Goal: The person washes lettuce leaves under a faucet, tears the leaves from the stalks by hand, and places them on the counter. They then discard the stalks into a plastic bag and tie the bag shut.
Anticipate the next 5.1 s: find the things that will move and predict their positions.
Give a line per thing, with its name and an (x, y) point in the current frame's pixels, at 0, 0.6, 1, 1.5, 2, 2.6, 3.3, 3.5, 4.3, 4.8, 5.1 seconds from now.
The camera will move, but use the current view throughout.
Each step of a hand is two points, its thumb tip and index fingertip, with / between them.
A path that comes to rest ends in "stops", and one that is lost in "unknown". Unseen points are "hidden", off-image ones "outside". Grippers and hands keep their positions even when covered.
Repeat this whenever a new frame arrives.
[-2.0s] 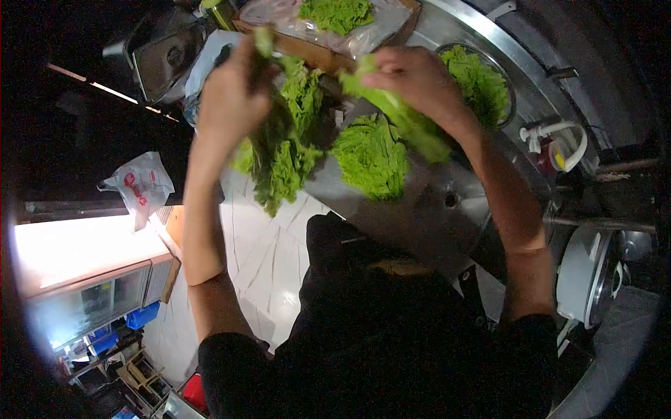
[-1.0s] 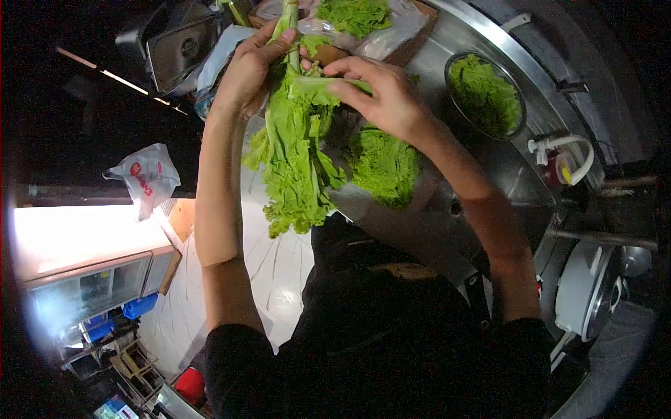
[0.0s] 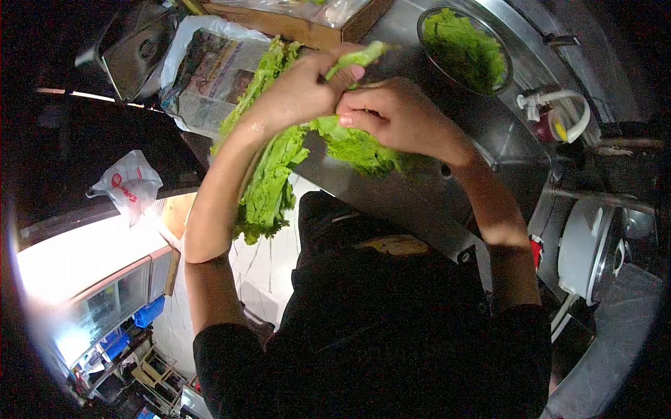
leafy lettuce stalk: (278, 157) (249, 137) (281, 112) (262, 95) (288, 106) (268, 123) (278, 60) (283, 69) (336, 7) (256, 92) (280, 83)
lettuce leaf: (351, 141) (368, 123) hidden hidden hidden hidden hidden hidden hidden hidden hidden
lettuce leaf: hidden hidden hidden (319, 93) (351, 102) (360, 124) hidden hidden hidden hidden hidden
lettuce leaf: hidden hidden hidden hidden hidden hidden hidden (307, 71) (360, 122) (354, 125) hidden
left hand: (368, 71)/(358, 52) (216, 28)/(241, 27) (235, 8)/(257, 7) (252, 16)/(249, 7) outside (245, 17)/(257, 23) outside/(288, 8) (274, 7)/(292, 21) (325, 29)/(311, 21) (226, 3)/(242, 8) (248, 0)/outside
right hand: (346, 118)/(351, 113) (404, 129)/(409, 121) (342, 105)/(353, 90) (302, 63)/(307, 60) (308, 56)/(307, 42) (372, 115)/(385, 100) (305, 91)/(318, 71) (322, 74)/(327, 57) (347, 82)/(358, 83) (367, 99)/(382, 96) (308, 89)/(314, 84)

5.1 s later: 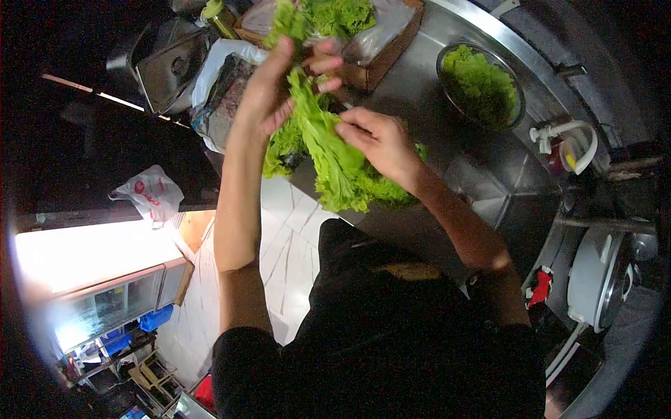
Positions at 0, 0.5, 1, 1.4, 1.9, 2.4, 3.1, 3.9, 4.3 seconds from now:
leafy lettuce stalk: (315, 120) (306, 141) (319, 141) (318, 158) (269, 141) (298, 109) (318, 125) (302, 130) (314, 121)
lettuce leaf: hidden (357, 124) (349, 124) (354, 115) (380, 157) hidden hidden hidden hidden
lettuce leaf: hidden hidden hidden hidden hidden hidden (344, 113) (382, 162) hidden
left hand: (288, 40)/(318, 38) (290, 56)/(314, 57) (305, 59)/(331, 57) (314, 60)/(330, 80) (247, 72)/(254, 76) (272, 54)/(269, 54) (316, 64)/(315, 52) (286, 64)/(297, 59) (297, 58)/(308, 52)
right hand: (340, 128)/(345, 123) (374, 97)/(369, 99) (345, 130)/(350, 110) (347, 106)/(340, 94) (399, 128)/(407, 119) (317, 147)/(333, 126) (337, 102)/(339, 90) (394, 130)/(404, 126) (348, 139)/(349, 134)

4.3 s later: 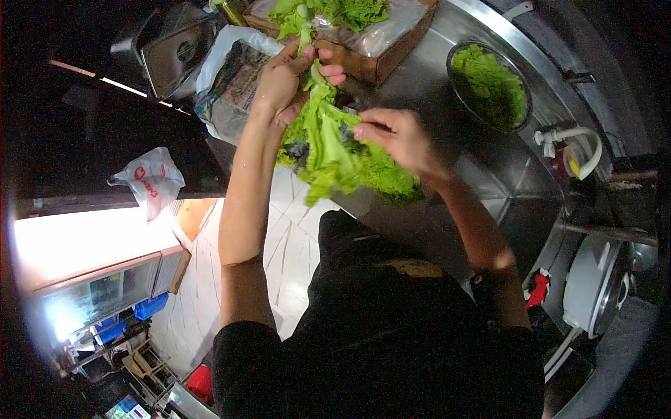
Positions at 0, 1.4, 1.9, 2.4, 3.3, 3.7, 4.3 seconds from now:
leafy lettuce stalk: (323, 110) (328, 97) (293, 126) (325, 110) (339, 90) (345, 97) (239, 51)
lettuce leaf: hidden (355, 88) (441, 159) (398, 152) hidden hidden hidden
lettuce leaf: hidden hidden hidden hidden (366, 106) (369, 110) (396, 156)
left hand: (309, 45)/(320, 40) (325, 39)/(319, 23) (292, 63)/(298, 51) (317, 56)/(323, 51) (343, 53)/(310, 21) (349, 47)/(327, 23) (243, 57)/(246, 41)
right hand: (357, 131)/(358, 125) (343, 76)/(342, 62) (445, 130)/(454, 129) (421, 171)/(426, 168) (364, 113)/(372, 94) (361, 98)/(362, 81) (422, 171)/(431, 167)

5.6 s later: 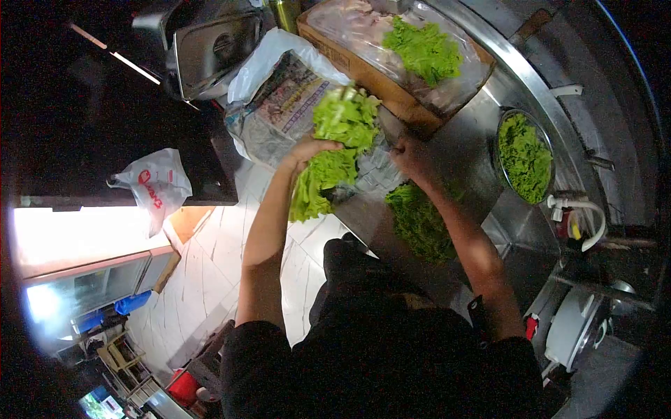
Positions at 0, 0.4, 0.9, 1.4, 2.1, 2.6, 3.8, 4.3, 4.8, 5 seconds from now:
leafy lettuce stalk: (330, 147) (331, 149) (313, 134) (254, 124) (230, 116) (265, 110) (311, 126) stops
bunch of stripped lettuce stalks: (330, 147) (331, 149) (313, 134) (253, 123) (228, 114) (264, 109) (311, 126) stops
newspaper sheet: (288, 115) (288, 115) (353, 132) (378, 121) (329, 122) (352, 132) (406, 159) (492, 312) (507, 356) hidden
left hand: (337, 138)/(330, 132) (338, 140)/(344, 141) (320, 133)/(325, 128) (263, 124)/(262, 103) (233, 126)/(234, 109) (267, 105)/(270, 95) (410, 201)/(414, 172) (518, 372)/(545, 363) (507, 359)/(524, 349) (492, 336)/(505, 326)
right hand: (392, 153)/(400, 148) (363, 137)/(367, 134) (400, 139)/(410, 135) (474, 124)/(477, 120) (309, 93)/(306, 83) (335, 118)/(330, 111) (463, 219)/(476, 196) (534, 365)/(534, 353) (466, 354)/(483, 355) (461, 356)/(465, 354)

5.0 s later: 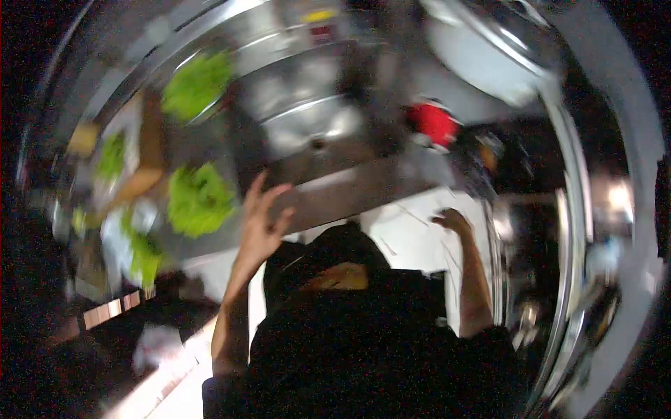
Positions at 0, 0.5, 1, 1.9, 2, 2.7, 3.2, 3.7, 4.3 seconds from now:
leafy lettuce stalk: (138, 246) (138, 246) (137, 243) (129, 231) (119, 231) (123, 250) (112, 266) (103, 282) hidden
bunch of stripped lettuce stalks: (138, 246) (138, 246) (137, 243) (129, 231) (119, 231) (123, 250) (112, 266) (103, 282) hidden
white plastic bag: (121, 239) (121, 239) (121, 239) (121, 239) (127, 245) (109, 246) (121, 255) (116, 260) (122, 257)
left hand: (288, 210)/(285, 186) (140, 258)/(130, 255) (139, 236)/(131, 242) (120, 244)/(113, 243) (134, 263)/(128, 260) (105, 265)/(89, 249) (131, 296)/(104, 277) (105, 296)/(93, 281) (119, 267)/(111, 269)
right hand: (430, 218)/(439, 210) (180, 200)/(171, 185) (146, 236)/(143, 230) (111, 219)/(117, 219) (105, 223)/(112, 225) (122, 259)/(121, 253) (104, 245)/(106, 248) (95, 248)/(83, 247) (97, 300)/(96, 293)

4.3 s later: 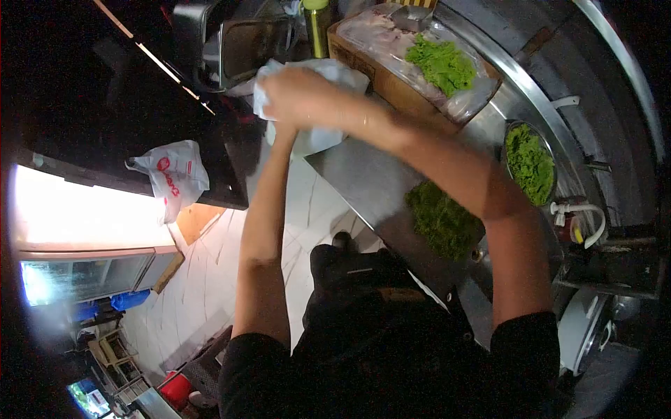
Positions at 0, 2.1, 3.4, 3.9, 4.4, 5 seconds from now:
white plastic bag: (315, 105) (154, 33) outside hidden hidden (187, 142)
left hand: (296, 103)/(280, 85) (124, 4)/(126, 6) outside unknown
right hand: (269, 107)/(274, 95) (353, 138)/(355, 143) (357, 136)/(362, 140) unknown

